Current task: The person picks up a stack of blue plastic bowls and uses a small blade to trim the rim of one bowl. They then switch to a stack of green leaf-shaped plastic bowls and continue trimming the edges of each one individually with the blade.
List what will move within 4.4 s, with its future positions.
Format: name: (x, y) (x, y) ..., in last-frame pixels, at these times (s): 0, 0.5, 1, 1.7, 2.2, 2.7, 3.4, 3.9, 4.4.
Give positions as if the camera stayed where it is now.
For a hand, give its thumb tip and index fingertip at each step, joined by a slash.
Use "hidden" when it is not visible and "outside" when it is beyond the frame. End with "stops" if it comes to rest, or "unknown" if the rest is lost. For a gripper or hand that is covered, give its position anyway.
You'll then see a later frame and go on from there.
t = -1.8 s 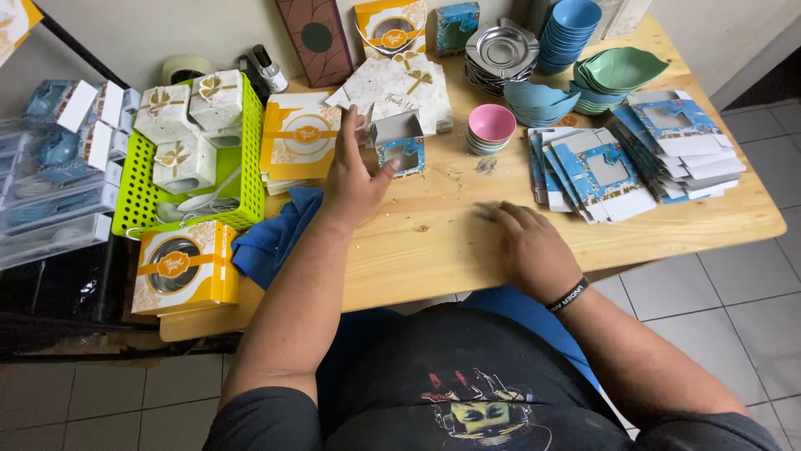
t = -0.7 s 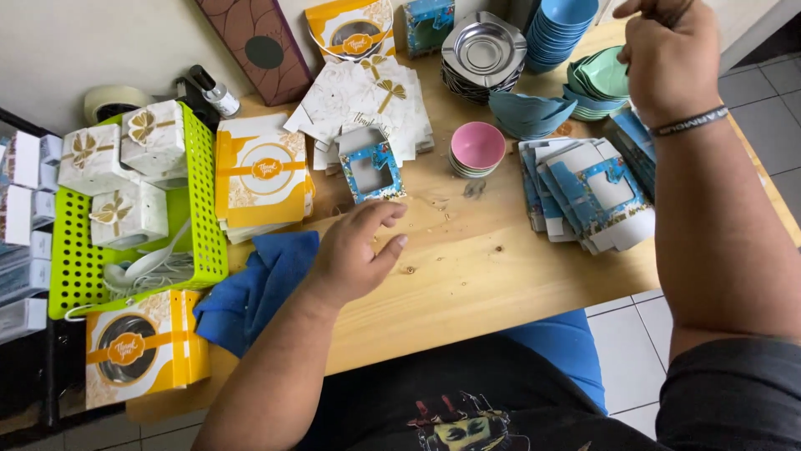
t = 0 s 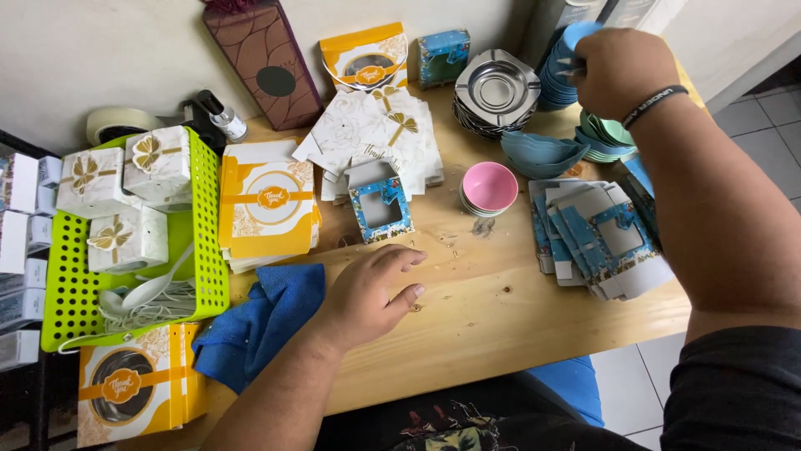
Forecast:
small metal blade: hidden (616, 48) (458, 288) (512, 203) (479, 244) (449, 282) (459, 277) (463, 266) (464, 268)
small stack of round blue bowls: (573, 45) (590, 25) (406, 249) (421, 222) (414, 231) (391, 251) (395, 251) stops
left hand: (420, 285)/(422, 259) (416, 281)/(418, 252) (412, 289)/(396, 212) (409, 297)/(377, 217) (410, 282)/(355, 237) (396, 263)/(355, 248) (404, 267)/(358, 243) (399, 267)/(358, 243) (408, 270)/(360, 240)
right hand: (582, 73)/(597, 80) (598, 48)/(624, 56) (424, 283)/(420, 279) (480, 218)/(476, 221) (459, 243)/(472, 239) (411, 283)/(420, 276) (422, 277)/(430, 268) (429, 269)/(439, 266) (430, 272)/(440, 263)

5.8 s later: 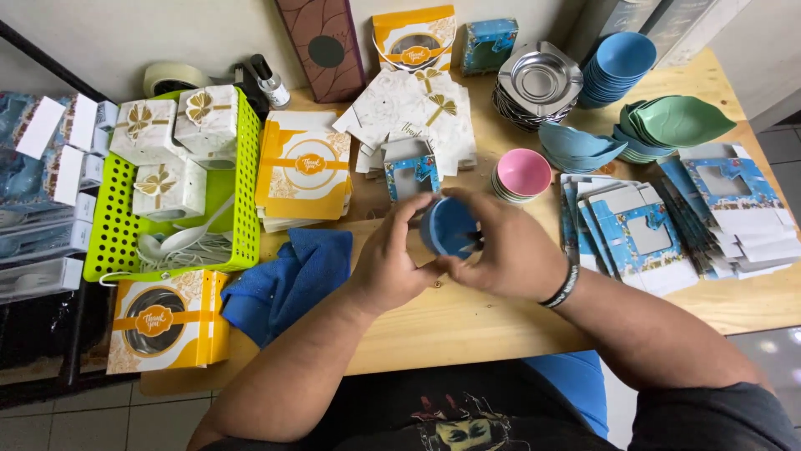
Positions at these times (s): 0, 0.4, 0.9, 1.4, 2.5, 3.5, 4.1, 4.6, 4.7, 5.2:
small metal blade: (474, 241) (475, 247) (476, 258) (490, 232) hidden (452, 236) (449, 235) (473, 230) (468, 235) (466, 233)
small stack of round blue bowls: (448, 228) (527, 158) (526, 171) stops
single round blue bowl: hidden (532, 154) (446, 251) (427, 226) (427, 235) (427, 240) (423, 240) (429, 238) (426, 232) (425, 226)
left hand: (456, 260)/(428, 197) (447, 257)/(429, 196) (421, 249)/(437, 197) (424, 256)/(424, 204) (452, 270)/(429, 214) (441, 258)/(424, 208) (441, 258)/(425, 207) (441, 258)/(427, 207) (439, 257)/(423, 204) (443, 269)/(414, 184)
right hand: (439, 260)/(442, 183) (513, 184)/(538, 128) (443, 284)/(414, 208) (454, 225)/(447, 218) (458, 241)/(440, 219) (458, 240)/(438, 221) (457, 239)/(441, 225) (474, 235)/(458, 213) (464, 241)/(451, 219) (456, 235)/(443, 221)

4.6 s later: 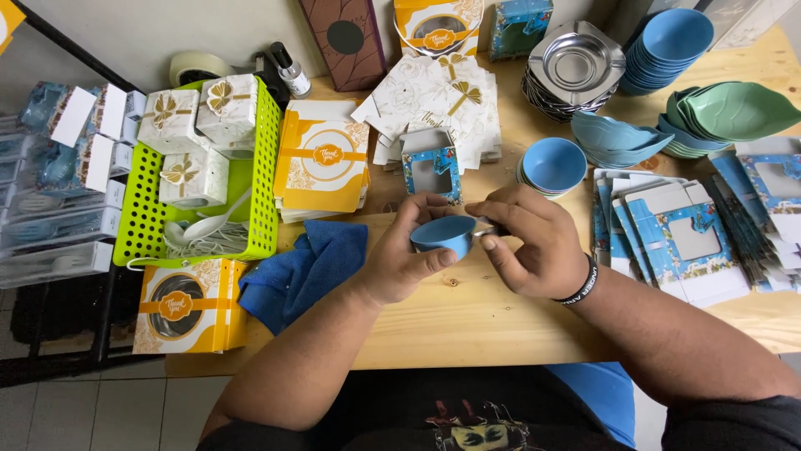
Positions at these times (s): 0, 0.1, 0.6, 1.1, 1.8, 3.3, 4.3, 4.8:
small metal blade: (488, 231) (483, 235) (481, 233) (489, 222) (485, 239) (480, 244) (496, 226) (491, 241)
single round blue bowl: (443, 236) (440, 229) (439, 223) (443, 229) (443, 232) (445, 217) (449, 225) (449, 236)
left hand: (455, 257)/(443, 202) (453, 256)/(439, 199) (455, 270)/(428, 178) (462, 262)/(440, 189) (455, 250)/(457, 203) (447, 246)/(436, 192) (457, 254)/(441, 197) (446, 246)/(457, 200)
right hand: (488, 236)/(473, 212) (478, 242)/(465, 217) (470, 235)/(457, 219) (482, 228)/(468, 207) (474, 245)/(473, 223) (460, 251)/(467, 241) (477, 225)/(466, 207) (445, 276)/(455, 198)

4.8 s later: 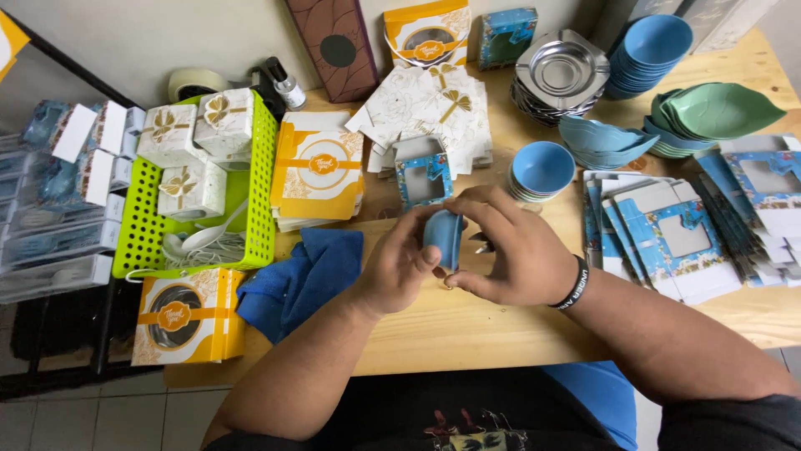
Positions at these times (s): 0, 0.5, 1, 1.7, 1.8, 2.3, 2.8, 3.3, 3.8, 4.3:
small metal blade: (482, 243) (563, 157) hidden hidden hidden hidden hidden hidden hidden hidden
single round blue bowl: (442, 239) (550, 150) (545, 164) stops
stack of blue leaf-shaped bowls: (606, 142) (606, 142) (606, 142) (606, 142) (606, 142) (605, 125) (641, 84) (543, 153) (641, 98) (607, 136)
tall stack of green leaf-shaped bowls: (720, 111) (720, 111) (720, 111) (680, 111) (679, 108) (721, 106) (721, 106) (721, 106) (721, 106) (683, 108)
left hand: (438, 249)/(448, 205) (438, 248)/(447, 202) (444, 250)/(451, 213) (446, 247)/(452, 219) (448, 247)/(454, 219) (446, 246)/(454, 216) (444, 247)/(453, 217) (454, 260)/(460, 213) (464, 261)/(471, 231) (464, 264)/(471, 232)
right hand: (438, 278)/(446, 202) (529, 181)/(555, 109) (581, 160)/(591, 122) (667, 148)/(695, 89) (665, 145)/(695, 80) (610, 167)/(615, 143) (639, 133)/(665, 103) (576, 205)/(570, 191) (638, 141)/(658, 122) (670, 152)/(706, 90)

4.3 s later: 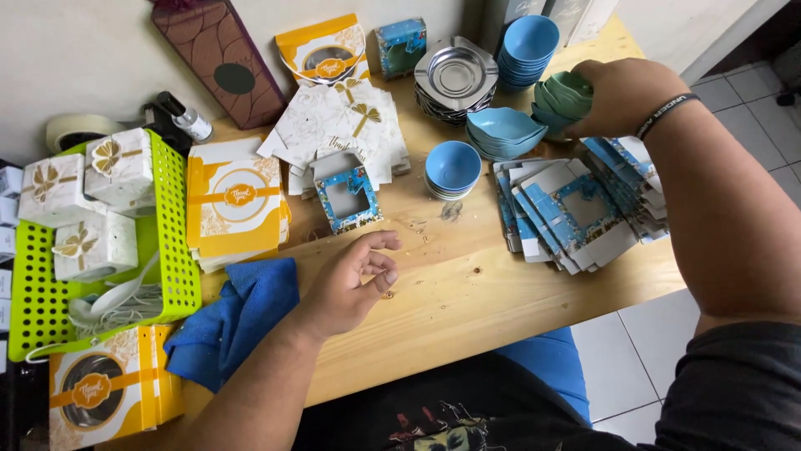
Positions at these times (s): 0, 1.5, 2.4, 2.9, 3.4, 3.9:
small metal blade: hidden hidden hidden hidden (444, 210) (409, 254)
tall stack of green leaf-shaped bowls: (563, 98) (589, 73) (595, 75) stops
short stack of green leaf-shaped bowls: hidden (566, 117) (559, 107) (391, 244) (392, 227) (372, 245)
left hand: (395, 273)/(398, 241) (393, 275)/(396, 241) (389, 270)/(391, 234) (398, 275)/(389, 218) (343, 258)/(360, 211) (371, 280)/(373, 215)
right hand: (562, 137)/(580, 79) (595, 105)/(595, 72) (564, 138)/(564, 125) (403, 290)/(396, 264) (423, 218)/(422, 234) (388, 265)/(386, 261)

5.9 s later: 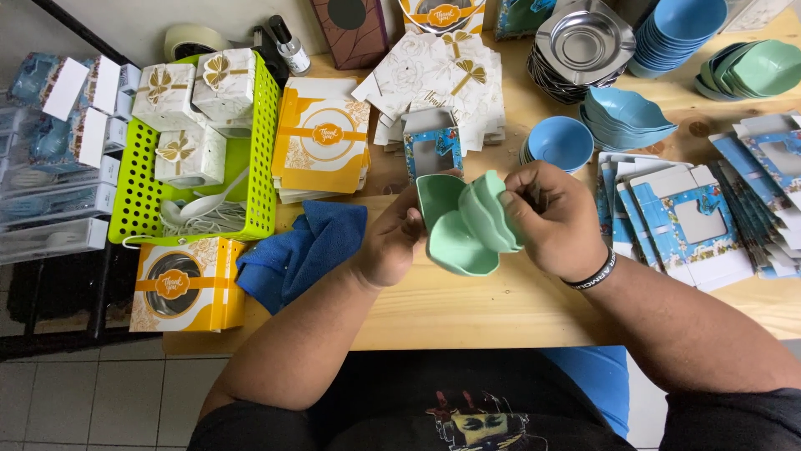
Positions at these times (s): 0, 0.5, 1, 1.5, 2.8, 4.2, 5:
small metal blade: (534, 199) (539, 189) (552, 182) (564, 174) hidden (462, 227) (507, 182)
short stack of green leaf-shaped bowls: (491, 212) (488, 201) (509, 182) (516, 182) (535, 322) (636, 95) (636, 95)
green leaf-shaped bowl: (461, 248) (521, 317) (521, 317) (521, 317) (531, 334) hidden hidden
green leaf-shaped bowl: (439, 200) (439, 200) (433, 205) (430, 201) (409, 184) (414, 186) (439, 216)
left hand: (416, 211)/(454, 172) (407, 194)/(436, 177) (397, 191)/(442, 167) (391, 191)/(428, 161) (367, 180)/(404, 145) (389, 193)/(407, 149) (431, 218)/(437, 178)
right hand: (509, 192)/(504, 194) (519, 184)/(520, 179) (539, 166)/(537, 163) (544, 165)/(544, 163) (546, 303)/(528, 302) (449, 224)/(434, 204) (498, 197)/(472, 153)

